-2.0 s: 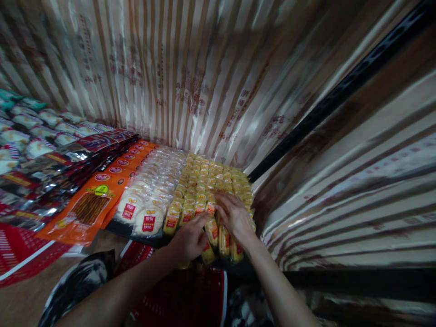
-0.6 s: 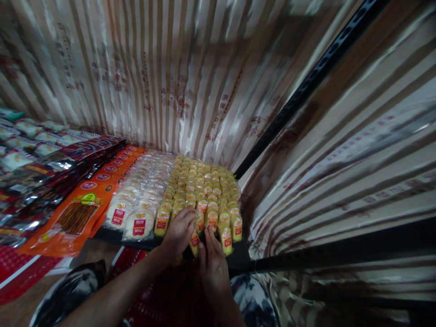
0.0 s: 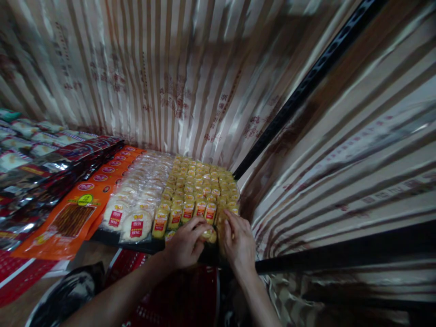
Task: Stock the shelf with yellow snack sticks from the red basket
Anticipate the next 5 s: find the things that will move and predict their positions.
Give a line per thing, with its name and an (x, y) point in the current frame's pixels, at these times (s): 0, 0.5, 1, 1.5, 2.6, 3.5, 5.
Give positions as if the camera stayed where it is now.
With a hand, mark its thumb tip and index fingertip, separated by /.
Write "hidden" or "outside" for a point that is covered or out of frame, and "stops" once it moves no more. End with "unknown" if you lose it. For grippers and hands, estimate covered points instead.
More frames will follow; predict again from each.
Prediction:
left hand: (201, 240)/(214, 230) (203, 242)/(214, 228) (201, 239)/(209, 225) (201, 235)/(207, 222) (201, 234)/(206, 220) (201, 233)/(206, 219) (197, 231)/(205, 217)
right hand: (227, 223)/(222, 211) (218, 198)/(212, 195) (211, 196)/(210, 198) (208, 190)/(208, 191) (215, 201)/(211, 197) (211, 201)/(209, 199) (203, 218)/(200, 217)

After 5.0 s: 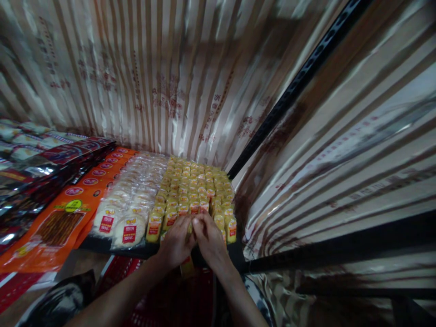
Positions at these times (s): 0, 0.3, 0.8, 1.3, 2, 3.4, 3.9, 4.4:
yellow snack pack with red label: (221, 229) (225, 234) (232, 243) (233, 241) (226, 233) (220, 225) (218, 223) hidden
left hand: (192, 233)/(199, 218) (192, 232)/(198, 217) (197, 226)/(204, 215) (215, 208)/(223, 205) (210, 202)/(217, 201) stops
right hand: (197, 219)/(194, 219) (224, 241)/(225, 230) (220, 249)/(228, 234) (218, 246)/(228, 231) (214, 239)/(223, 224) (209, 224)/(223, 209) (208, 222)/(221, 208) (214, 226)/(224, 211)

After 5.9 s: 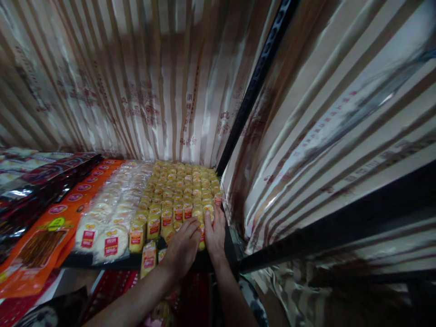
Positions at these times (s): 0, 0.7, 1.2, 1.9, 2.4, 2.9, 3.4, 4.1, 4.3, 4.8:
yellow snack pack with red label: (168, 234) (168, 234) (168, 234) (168, 234) (168, 234) (168, 234) (168, 234) (176, 251) (179, 261) (179, 264)
yellow snack pack with red label: (200, 236) (202, 235) (199, 235) (199, 230) (198, 226) (198, 224) (196, 223) (199, 223) stops
left hand: (197, 235)/(204, 233) (198, 234)/(205, 230) (202, 275)/(208, 255) (202, 265)/(205, 239) (199, 257)/(201, 234) (183, 276)/(194, 258) (158, 250)/(165, 232) (170, 247)/(173, 231) (174, 246)/(176, 235) (173, 238)/(179, 234)
right hand: (209, 213)/(213, 203) (212, 212)/(215, 202) (214, 213)/(217, 202) (212, 213)/(214, 205) (209, 216)/(218, 203) (191, 222)/(213, 205) (187, 221)/(208, 204) (191, 220)/(206, 205) stops

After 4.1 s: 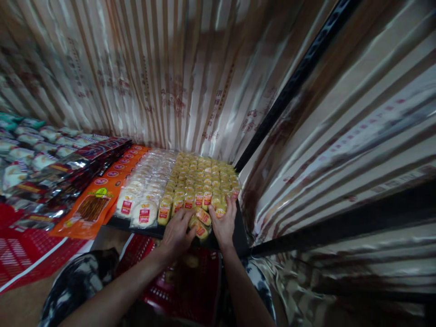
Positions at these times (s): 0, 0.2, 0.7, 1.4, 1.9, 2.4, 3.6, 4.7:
yellow snack pack with red label: (203, 216) (203, 216) (205, 220) (204, 209) (206, 207) (206, 206) hidden hidden
yellow snack pack with red label: (200, 230) (202, 237) (202, 240) (202, 240) (202, 240) (202, 240) (204, 228) (198, 208)
left hand: (194, 225)/(197, 214) (198, 225)/(199, 217) (197, 219)/(201, 217) (202, 212)/(205, 198) (205, 205)/(209, 196) (203, 206)/(208, 195) (195, 231)/(201, 220) (194, 208)/(195, 207)

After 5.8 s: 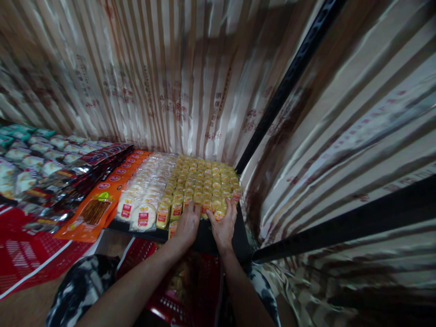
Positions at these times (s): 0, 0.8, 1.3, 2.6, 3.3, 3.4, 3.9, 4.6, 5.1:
yellow snack pack with red label: (173, 231) (173, 231) (173, 231) (173, 231) (173, 231) (173, 231) (168, 233) (160, 237) (160, 238)
left hand: (195, 213)/(200, 209) (194, 209)/(198, 206) (194, 214)/(197, 210) (190, 211)/(191, 210) (177, 206)/(182, 204) (175, 206)/(182, 203) (177, 209)/(183, 203) (167, 226)/(172, 222) (169, 241)/(173, 227)
right hand: (210, 208)/(227, 198) (209, 208)/(226, 198) (210, 207)/(227, 198) (209, 207)/(227, 197) (208, 208)/(231, 197) (208, 208)/(231, 197) (212, 207)/(233, 198) (223, 217)/(234, 206) (177, 237)/(186, 223)

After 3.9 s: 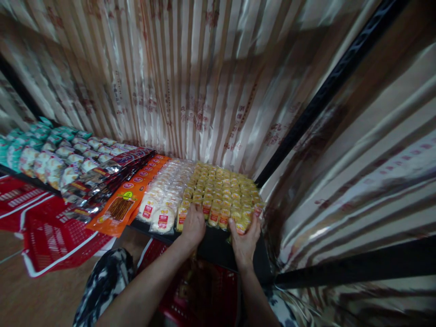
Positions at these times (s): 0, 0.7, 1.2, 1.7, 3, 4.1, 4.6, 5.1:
yellow snack pack with red label: (192, 242) (187, 242) (186, 243) (203, 221) (195, 213) hidden hidden hidden
yellow snack pack with red label: (240, 226) (235, 234) stops
left hand: (196, 217)/(201, 212) (186, 233)/(191, 230) (187, 249)/(191, 235) (200, 238)/(203, 222) (187, 234)/(195, 225) (181, 232)/(186, 215) stops
right hand: (232, 220)/(253, 213) (245, 232)/(256, 222) (195, 246)/(204, 233) (209, 226)/(215, 217) (205, 223)/(204, 221) (196, 207)/(195, 200) (195, 207)/(194, 207) (197, 207)/(197, 204)

